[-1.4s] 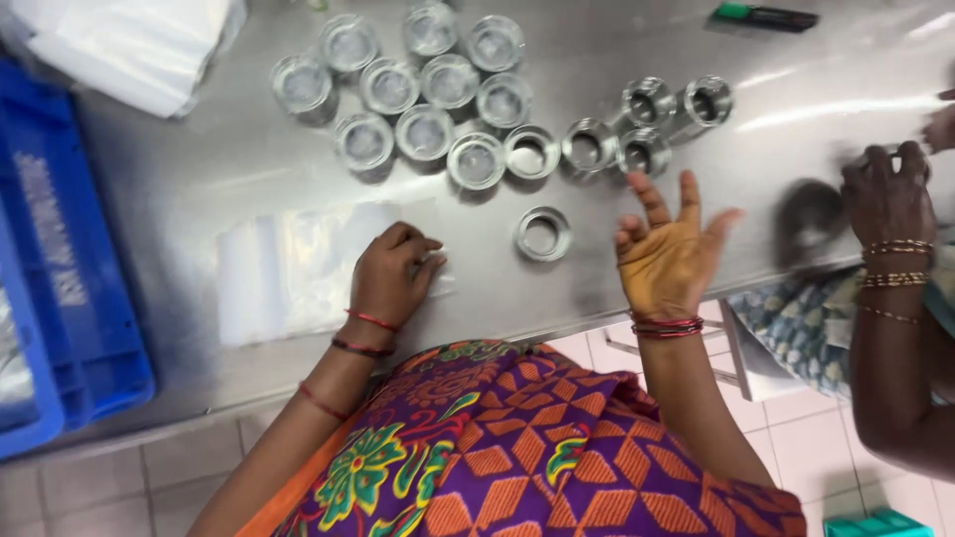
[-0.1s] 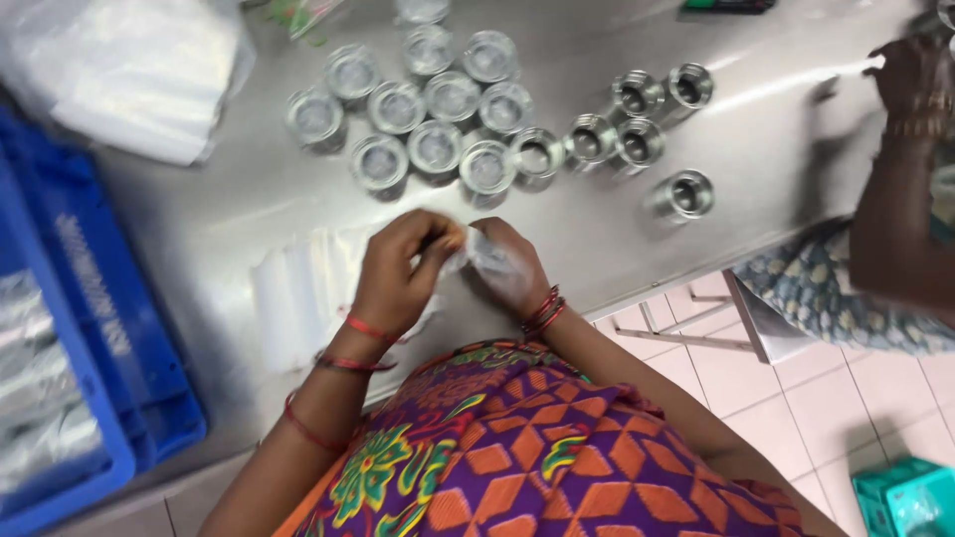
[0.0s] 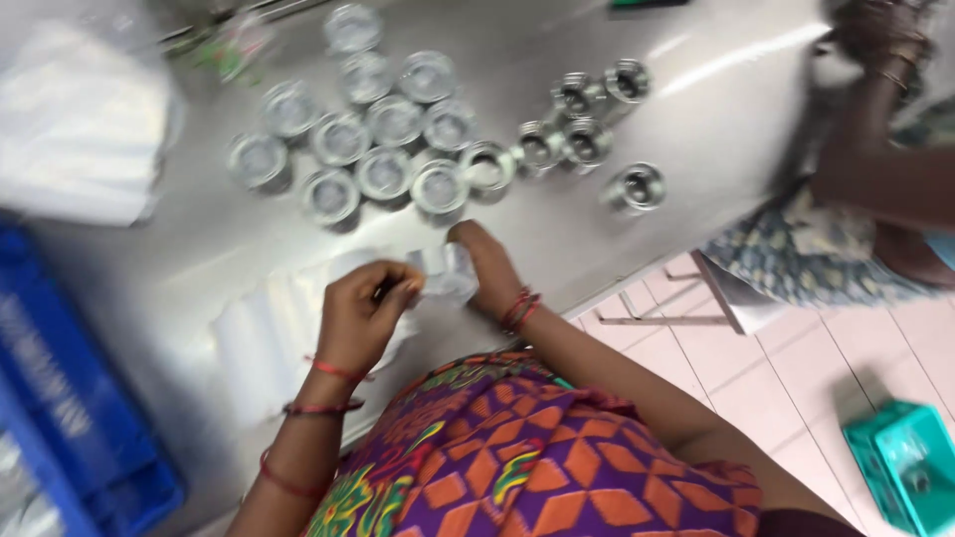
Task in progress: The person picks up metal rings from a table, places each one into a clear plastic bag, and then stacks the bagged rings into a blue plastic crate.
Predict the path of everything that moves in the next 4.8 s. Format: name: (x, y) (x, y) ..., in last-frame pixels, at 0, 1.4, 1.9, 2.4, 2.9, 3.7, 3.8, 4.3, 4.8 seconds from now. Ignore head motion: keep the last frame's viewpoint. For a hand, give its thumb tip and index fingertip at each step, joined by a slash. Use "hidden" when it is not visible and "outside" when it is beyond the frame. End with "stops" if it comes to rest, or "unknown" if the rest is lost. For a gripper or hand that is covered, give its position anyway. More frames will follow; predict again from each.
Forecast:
metal ring: (446, 270) (405, 213) (383, 219) stops
metal ring: (585, 143) (585, 143) (585, 143) (568, 150) (526, 220) (492, 249) (495, 251) (527, 261) (485, 261)
small clear plastic bag: (443, 272) (405, 213) hidden hidden hidden hidden hidden hidden hidden
left hand: (415, 282)/(417, 279) (410, 326)/(413, 314) (414, 323)/(419, 319) (414, 330)/(412, 326) (411, 333)/(411, 330) (412, 331)/(412, 331) (412, 331)/(412, 331) (412, 332)/(411, 331) (421, 330)/(418, 314)
right hand: (445, 270)/(446, 243) (407, 246)/(405, 224) (524, 264)/(513, 253) (550, 185)/(590, 118) (534, 241)/(536, 192) (568, 230)/(459, 229) (569, 230)/(457, 232) (606, 227)/(453, 198) (469, 289)/(486, 235)

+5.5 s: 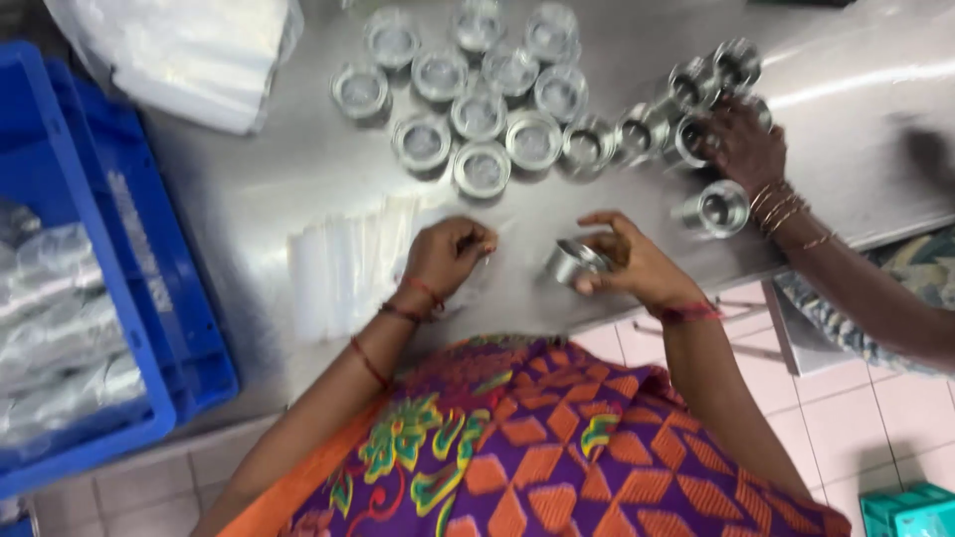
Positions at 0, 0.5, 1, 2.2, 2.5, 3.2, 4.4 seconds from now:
metal ring: (576, 263) (558, 249) hidden (538, 240) (561, 221) (527, 168) (527, 168)
metal ring: (588, 145) (588, 145) (588, 145) (588, 145) (588, 145) (571, 200) (520, 253)
small clear plastic bag: (470, 268) (481, 261) (509, 255) (532, 241) (557, 222) hidden hidden
small clear plastic bag: hidden hidden hidden hidden hidden (486, 251) (508, 257)
left hand: (489, 250)/(483, 248) (494, 254)/(489, 253) (516, 257)/(509, 256) (520, 255)/(516, 233) (474, 280)/(480, 267) (495, 250)/(486, 249) (497, 263)/(495, 246)
right hand: (584, 289)/(584, 225) (573, 261)/(575, 218) (554, 259)/(542, 247) (520, 256)/(533, 234) (550, 266)/(561, 230) (560, 233)/(582, 176) (518, 291)/(518, 249)

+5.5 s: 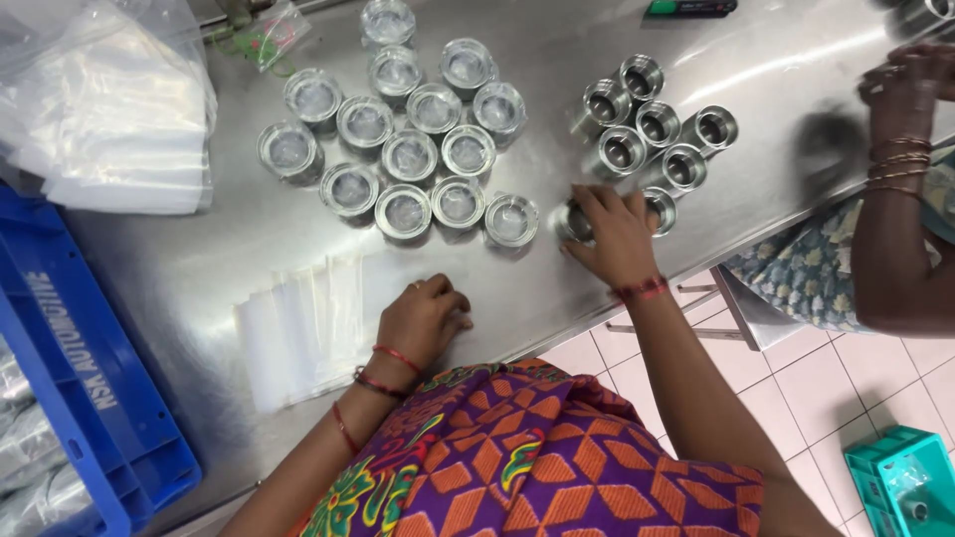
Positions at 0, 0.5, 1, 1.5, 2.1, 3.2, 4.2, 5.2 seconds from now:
metal ring: (575, 221) (518, 293) (495, 289) (471, 284) (526, 261) (517, 138) stops
metal ring: (657, 212) (657, 212) (657, 212) (657, 212) (657, 212) (500, 287) (490, 274) (510, 189)
small clear plastic bag: hidden (466, 301) (491, 307) (470, 284) (526, 261) hidden hidden hidden
small clear plastic bag: hidden hidden hidden hidden hidden (470, 279) (489, 276) (509, 198)
left hand: (469, 323)/(463, 313) (471, 296)/(468, 288) (475, 277)/(472, 271) (455, 298)/(453, 277) (444, 322)/(448, 316) (466, 285)/(466, 277) (471, 282)/(473, 265) (459, 300)/(454, 295)
right hand: (565, 255)/(567, 190) (525, 307)/(529, 250) (471, 314)/(467, 262) (474, 321)/(472, 282) (528, 296)/(531, 275) (510, 291)/(517, 252) (494, 306)/(491, 271) (587, 189)/(617, 141)

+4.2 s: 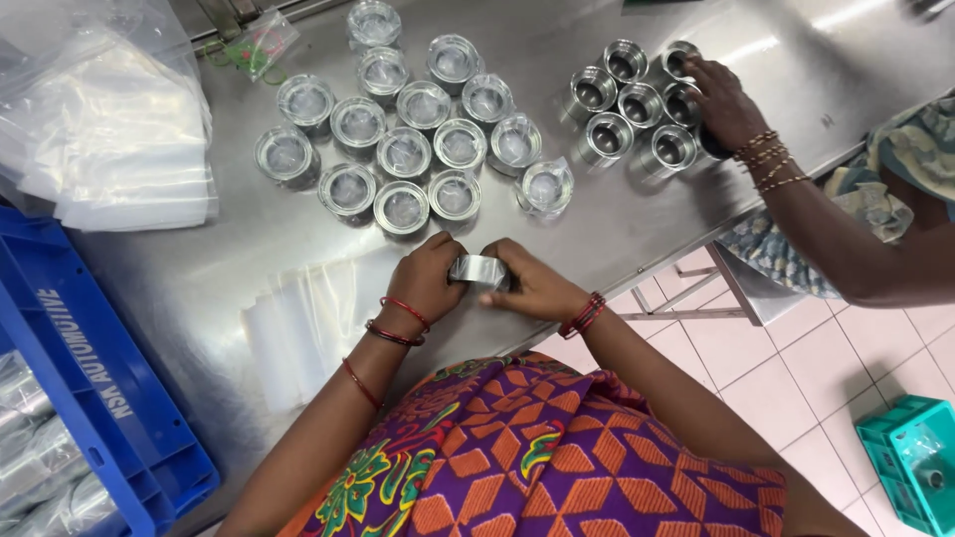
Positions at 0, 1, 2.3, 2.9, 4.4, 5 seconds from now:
metal ring: (480, 270) (496, 180) stops
metal ring: (607, 136) (591, 150) (467, 277) (549, 197) stops
metal ring: (673, 146) (673, 146) (673, 146) (673, 146) (532, 256) (496, 267)
small clear plastic bag: (480, 273) (497, 193) hidden hidden hidden hidden
small clear plastic bag: hidden (439, 302) (469, 286) (550, 198) hidden hidden
small clear plastic bag: hidden hidden hidden hidden (432, 270) (484, 286)
left hand: (462, 279)/(464, 262) (451, 297)/(446, 292) (460, 281)/(456, 264) (433, 318)/(438, 307) (461, 293)/(452, 280) (472, 280)/(471, 275)
right hand: (486, 302)/(482, 267) (574, 181)/(601, 132) (475, 296)/(476, 266) (600, 212)/(656, 165) (571, 262)/(536, 210) (509, 273)/(503, 238)

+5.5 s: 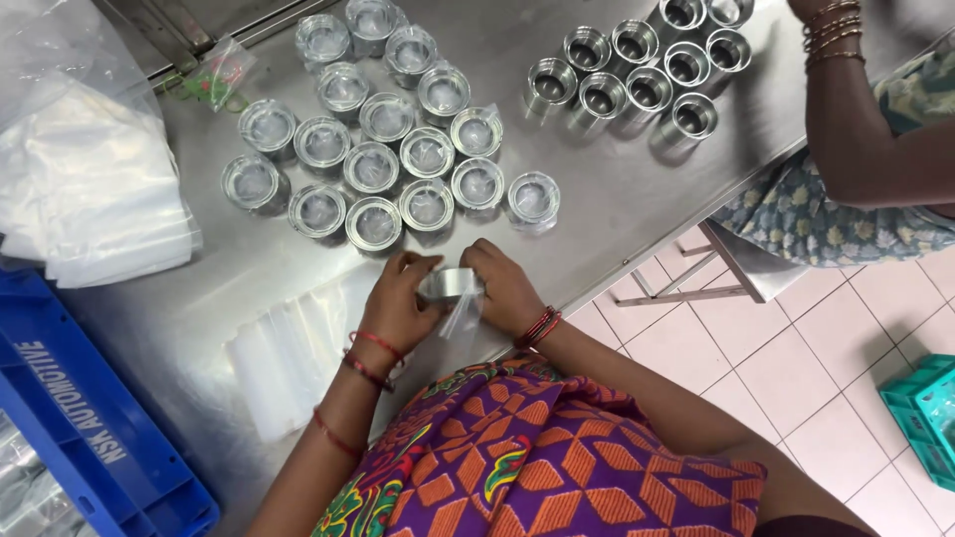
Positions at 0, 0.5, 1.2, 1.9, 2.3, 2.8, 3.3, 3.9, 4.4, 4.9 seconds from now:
metal ring: (452, 283) (492, 272) (511, 218) stops
metal ring: (692, 116) (692, 116) (684, 128) (548, 256) (502, 275) (438, 300) (465, 265) (438, 256) stops
metal ring: (634, 42) (634, 42) (634, 42) (634, 42) (634, 42) (634, 42) (634, 42) (571, 99) (520, 164) (453, 261)
small clear plastic bag: (458, 300) (492, 272) hidden hidden hidden hidden hidden hidden hidden hidden
small clear plastic bag: hidden hidden hidden (438, 299) (472, 297) (451, 300) (478, 267) hidden hidden hidden
left hand: (448, 305)/(441, 262) (451, 302)/(442, 270) (433, 294)/(428, 294) (443, 297)/(438, 288) (459, 300)/(454, 298) (440, 317)/(440, 281) (446, 320)/(427, 277) (423, 329)/(421, 313) (414, 321)/(410, 303) (418, 315)/(416, 298)
right hand: (463, 286)/(468, 269) (497, 284)/(497, 264) (651, 156)/(706, 115) (551, 274)/(573, 205) (506, 305)/(492, 264) (460, 300)/(464, 280) (499, 283)/(486, 263) (569, 140)/(582, 78) (537, 196)/(545, 119) (498, 294)/(461, 214)

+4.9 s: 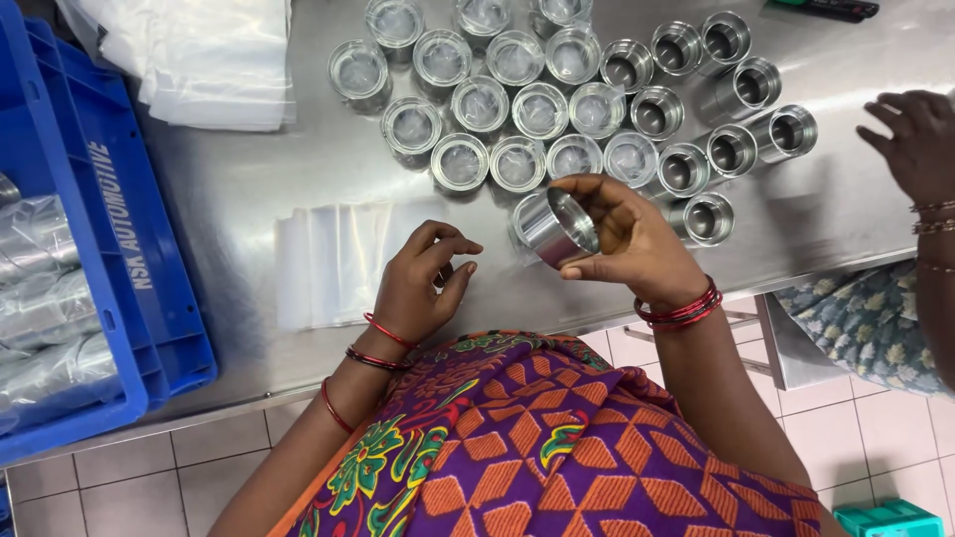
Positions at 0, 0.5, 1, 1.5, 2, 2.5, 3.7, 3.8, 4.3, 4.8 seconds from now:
metal ring: (557, 227) (571, 238) (557, 241) (547, 263) (537, 287) (532, 290) (553, 272) (547, 270) (550, 264) (537, 264)
small clear plastic bag: hidden hidden hidden hidden hidden hidden (459, 278) (471, 268) (510, 259) (527, 282)
left hand: (471, 268)/(477, 251) (467, 268)/(470, 252) (466, 269)/(469, 254) (465, 270)/(468, 255) (464, 271)/(468, 254) (468, 273)/(472, 256) (477, 277)/(470, 267) (488, 276)/(485, 259) (506, 250)/(513, 242) (512, 278)/(513, 269)
right hand: (568, 277)/(560, 184) (641, 253)/(557, 210) (633, 254)/(539, 213) (632, 273)/(506, 235) (608, 307)/(504, 244) (602, 308)/(506, 254) (559, 302)/(568, 243) (550, 301)/(561, 240) (550, 259)/(557, 249) (513, 271)/(533, 251)

